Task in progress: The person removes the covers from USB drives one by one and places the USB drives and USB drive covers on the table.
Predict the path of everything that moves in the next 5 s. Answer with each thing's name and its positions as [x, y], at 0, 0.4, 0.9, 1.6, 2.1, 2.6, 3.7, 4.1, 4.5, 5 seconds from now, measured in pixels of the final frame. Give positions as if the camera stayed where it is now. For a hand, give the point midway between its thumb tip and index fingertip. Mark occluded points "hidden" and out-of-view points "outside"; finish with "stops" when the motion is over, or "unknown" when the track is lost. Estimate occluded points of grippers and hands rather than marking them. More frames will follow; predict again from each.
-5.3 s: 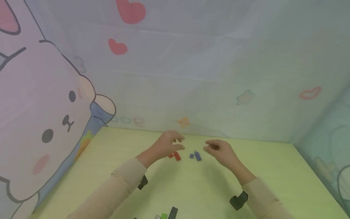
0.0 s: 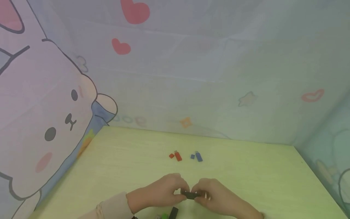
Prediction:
black USB drive: [193, 195] [198, 190] [204, 186] [206, 189] [207, 186] [207, 188] [208, 188] [209, 186] [210, 178] [218, 158]
black USB cover: [184, 193] [188, 187] [194, 184] [196, 187] [195, 184] [196, 186] [196, 185] [195, 184] [195, 175] [201, 155]
left hand: [185, 191] [190, 186] [196, 184] [198, 186] [198, 184] [198, 185] [198, 185] [197, 183] [196, 173] [202, 154]
right hand: [191, 194] [191, 189] [194, 187] [195, 187] [194, 184] [196, 186] [196, 185] [198, 184] [202, 176] [210, 157]

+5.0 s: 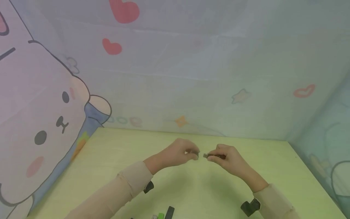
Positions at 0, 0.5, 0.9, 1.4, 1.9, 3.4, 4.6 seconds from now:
black USB drive: [212, 156] [215, 142] [217, 138] [214, 139] [212, 145] [212, 156] [212, 157]
black USB cover: [195, 153] [200, 140] [203, 134] [205, 139] [204, 145] [206, 155] [206, 156]
left hand: [196, 153] [200, 141] [204, 136] [205, 137] [203, 143] [204, 154] [204, 143]
right hand: [204, 155] [209, 141] [212, 135] [211, 137] [211, 143] [210, 154] [214, 145]

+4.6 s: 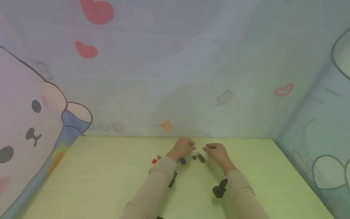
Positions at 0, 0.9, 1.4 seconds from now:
left hand: [192, 144] [178, 142] unknown
right hand: [202, 145] [194, 144] unknown

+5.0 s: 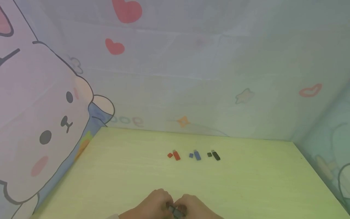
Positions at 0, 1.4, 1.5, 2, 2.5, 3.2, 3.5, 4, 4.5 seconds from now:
dark gray USB drive: [178, 214] [185, 206] [185, 207] [184, 209] [182, 204] [182, 178] [179, 166] [172, 159] [169, 159]
dark gray USB cover: [172, 209] [177, 206] [177, 207] [175, 207] [174, 203] [168, 181] [165, 170] [159, 161] [158, 158]
left hand: [172, 207] [179, 204] [179, 204] [177, 206] [176, 203] [171, 181] [168, 169] [163, 160] [161, 158]
right hand: [172, 210] [177, 202] [177, 203] [176, 204] [175, 200] [176, 176] [174, 164] [169, 154] [166, 155]

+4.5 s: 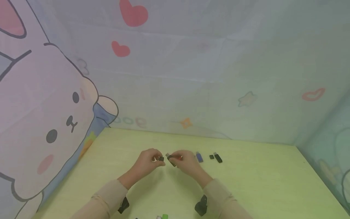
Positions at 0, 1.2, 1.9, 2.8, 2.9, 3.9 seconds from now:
dark gray USB drive: [171, 160] [168, 169] stops
dark gray USB cover: [161, 159] [160, 167] [159, 169] stops
left hand: [164, 158] [161, 166] [161, 168] [161, 168] [161, 168] [162, 161]
right hand: [169, 156] [168, 165] [168, 167] [169, 167] [168, 167] [171, 161]

